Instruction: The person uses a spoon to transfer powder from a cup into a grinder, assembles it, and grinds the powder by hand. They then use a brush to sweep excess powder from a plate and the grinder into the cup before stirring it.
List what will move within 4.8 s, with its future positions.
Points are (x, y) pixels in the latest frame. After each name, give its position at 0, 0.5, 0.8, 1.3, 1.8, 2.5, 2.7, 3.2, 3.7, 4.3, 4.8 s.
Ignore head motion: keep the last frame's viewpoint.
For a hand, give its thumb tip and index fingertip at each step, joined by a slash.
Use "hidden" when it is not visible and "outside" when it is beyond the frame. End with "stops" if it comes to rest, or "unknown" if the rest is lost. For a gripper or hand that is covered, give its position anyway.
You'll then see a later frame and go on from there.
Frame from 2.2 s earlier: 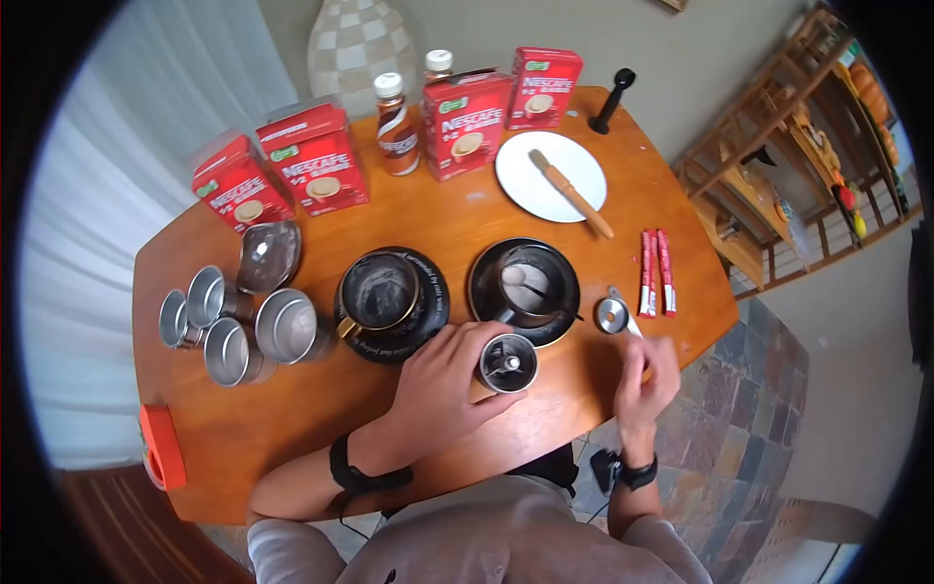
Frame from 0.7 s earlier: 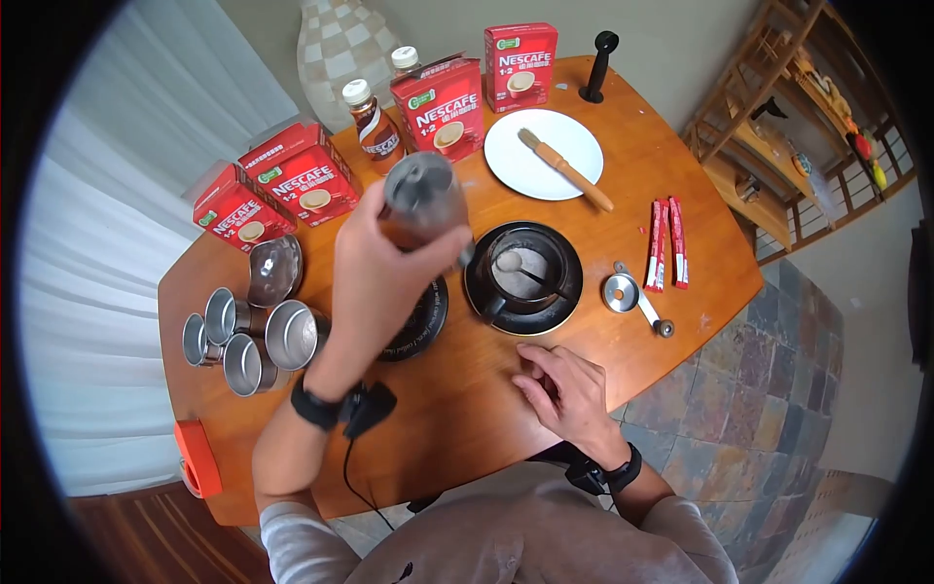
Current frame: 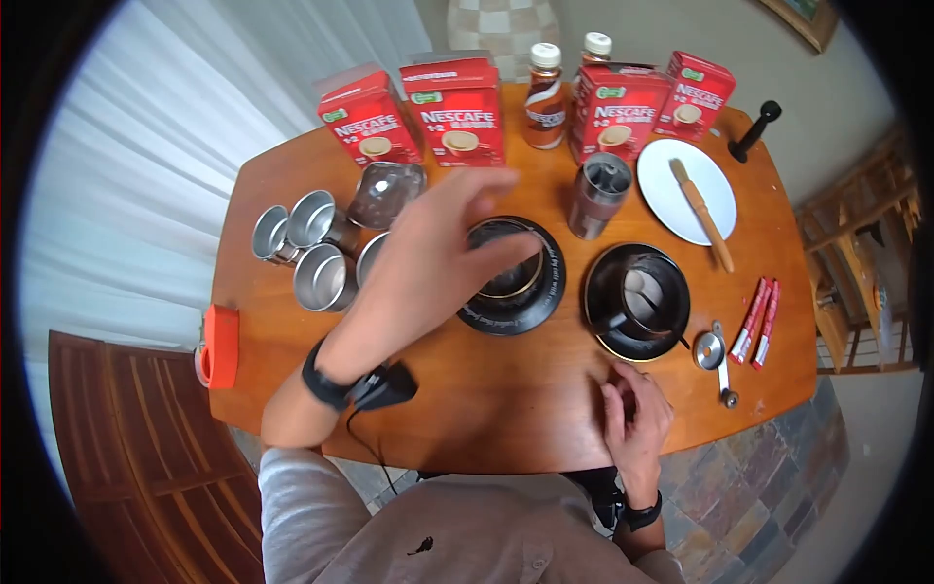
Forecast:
black cup with gold handle: (509, 258) (509, 258) (504, 267) (504, 269) (501, 285) (513, 311) stops
black saucer with white lettering: (509, 283) (509, 283) (511, 282) (512, 285) (506, 298) (514, 319) stops
large steel cup: (372, 260) (372, 260) (372, 260) (372, 260) (372, 260) (372, 260) (372, 260) (403, 272) stops
left hand: (523, 247)/(502, 183) (453, 348)/(438, 293) (471, 325)/(461, 291) (476, 338)/(472, 317) (484, 352)/(477, 342) (402, 312)/(348, 245) (418, 306)/(370, 229) (428, 310)/(375, 235) (377, 306)/(308, 241) (358, 298)/(315, 256) (350, 315)/(294, 263)
right hand: (605, 385)/(618, 365) (590, 382)/(595, 369) (595, 381)/(600, 368) (593, 380)/(596, 368) (597, 379)/(600, 367) (597, 378)/(600, 371) (599, 380)/(600, 374) (602, 379)/(602, 375) (603, 379)/(603, 375) (603, 375)/(603, 369) (602, 372)/(602, 367)

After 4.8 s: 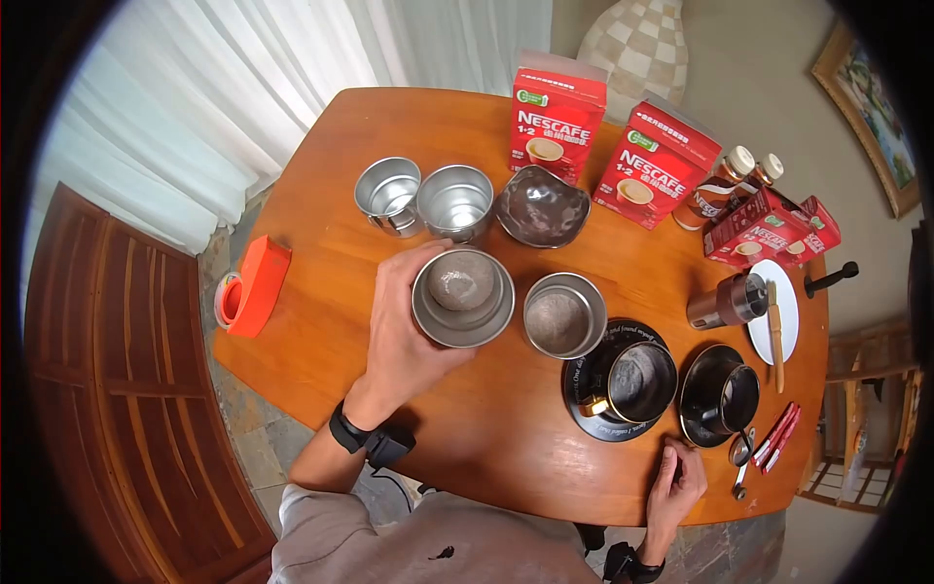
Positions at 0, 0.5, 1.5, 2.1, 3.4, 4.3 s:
medium steel cup: (463, 296) (459, 304) (474, 306) (473, 300) (440, 279) (440, 279)
left hand: (474, 330)/(442, 250) (473, 332)/(438, 257) (470, 323)/(457, 262) (473, 325)/(454, 261) (442, 320)/(378, 262) (571, 363)/(550, 290)

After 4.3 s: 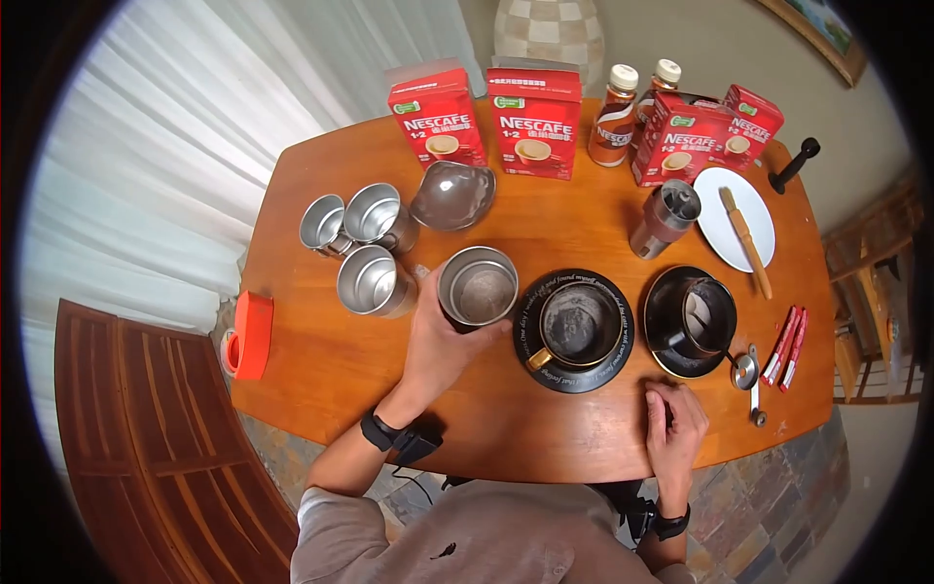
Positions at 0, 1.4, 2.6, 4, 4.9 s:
large steel cup: (477, 288) (472, 282) (484, 260) (508, 247) (508, 247)
left hand: (507, 324)/(467, 264) (489, 306)/(454, 256) (482, 292)/(453, 245) (497, 322)/(469, 259) (469, 296)/(467, 302)

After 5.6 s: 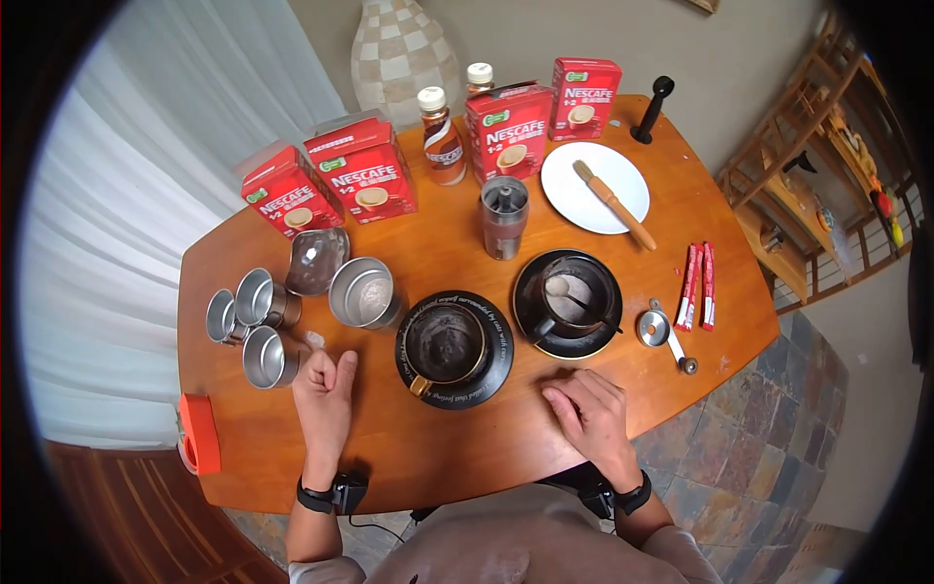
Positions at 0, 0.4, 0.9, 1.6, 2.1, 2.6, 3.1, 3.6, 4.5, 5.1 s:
medium steel cup: (270, 358) (270, 358) (270, 358) (255, 368) stops
white plate: (595, 187) (595, 187) (595, 187) (595, 187) (595, 187) (593, 189) (612, 189) (658, 199) (390, 462) (356, 476)
wooden-handled brush: (614, 204) (614, 204) (614, 204) (614, 204) (614, 204) (614, 204) (624, 208) (684, 226) (414, 509) (358, 507)
left hand: (347, 354)/(329, 384) (338, 355)/(332, 373) (293, 385)/(253, 389) (273, 367)/(221, 351) (232, 382)/(204, 372) (266, 398)/(245, 387) (280, 397)/(257, 385) (351, 421)/(327, 401) (332, 471)/(363, 453) (310, 501)/(337, 487)
right hand: (545, 391)/(553, 390) (547, 391)/(555, 390) (552, 387)/(551, 387) (553, 386)/(552, 387) (669, 342)/(670, 340) (631, 187)/(635, 200) (650, 192)/(655, 207) (707, 195)/(715, 211) (476, 417)/(481, 397) (432, 531)/(406, 497)

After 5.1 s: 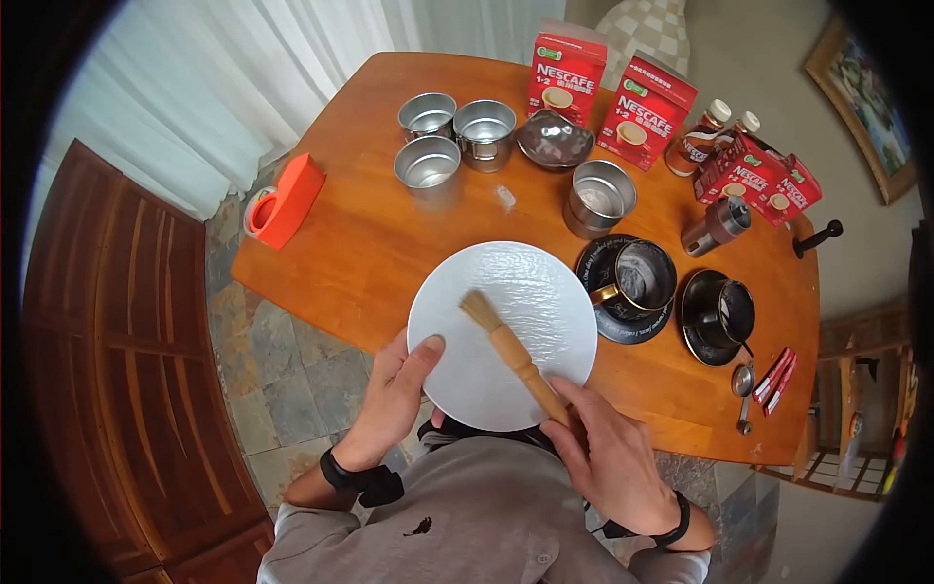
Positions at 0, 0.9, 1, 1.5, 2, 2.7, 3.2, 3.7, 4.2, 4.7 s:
white plate: (502, 336) (365, 421) (364, 424) (391, 403) (421, 397) (426, 398) (426, 403) (426, 404) stops
wooden-handled brush: (522, 364) (521, 211) (515, 228) (506, 243) (511, 285) (521, 291) (496, 359) (493, 318) (486, 362) (471, 373)
left hand: (433, 331)/(460, 337) (318, 407)/(334, 406) (319, 409)/(334, 408) (352, 392)/(363, 397) (381, 377)/(391, 388) (385, 375)/(397, 384) (384, 379)/(396, 390) (383, 379)/(397, 387) (378, 383)/(395, 391) (379, 386)/(396, 393)
right hand: (551, 431)/(559, 382) (541, 240)/(547, 227) (544, 262)/(548, 246) (548, 277)/(543, 258) (564, 324)/(559, 297) (567, 325)/(566, 297) (546, 397)/(540, 365) (542, 347)/(535, 316) (544, 398)/(535, 363) (529, 406)/(518, 373)

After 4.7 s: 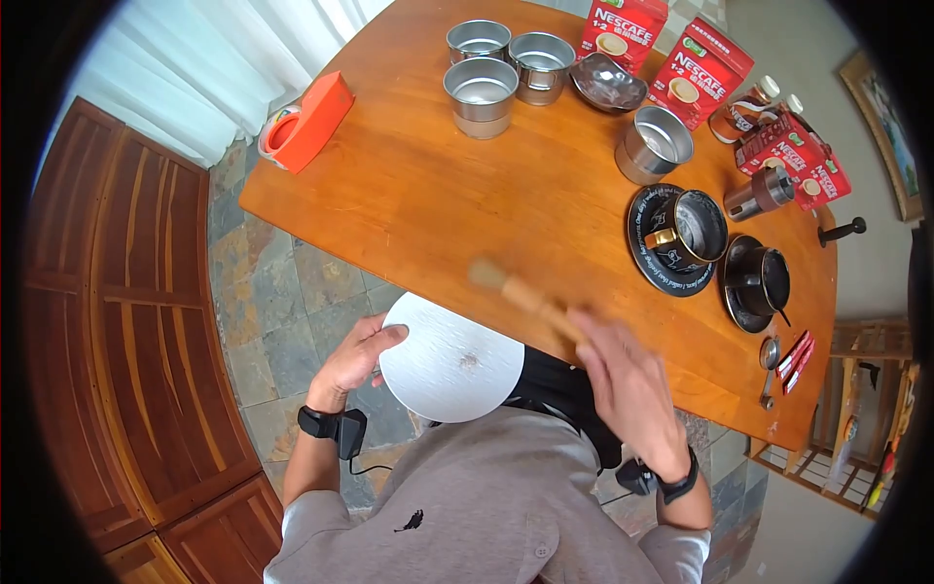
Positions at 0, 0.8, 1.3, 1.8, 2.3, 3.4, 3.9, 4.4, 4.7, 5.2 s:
white plate: (451, 356) (446, 356) (429, 360) (414, 357) (822, 245) (784, 229) (802, 254) stops
wooden-handled brush: (536, 304) (556, 286) (492, 354) (622, 345) (869, 324) (814, 272) (825, 284) (810, 266) (812, 263) (831, 259)
left hand: (404, 326)/(419, 336) (399, 329)/(413, 337) (378, 340)/(392, 343) (347, 312)/(356, 280) (825, 212)/(814, 216) (779, 207)/(770, 205) (848, 193)/(839, 190) (758, 160)/(763, 149) (691, 146)/(691, 116) (617, 176)/(609, 127)
right hand: (584, 351)/(578, 311) (601, 339)/(597, 297) (547, 383)/(526, 350) (676, 410)/(683, 361) (861, 362)/(857, 348) (815, 312)/(810, 311) (830, 312)/(825, 307) (817, 291)/(815, 291) (826, 298)/(831, 296) (829, 350)/(812, 347)

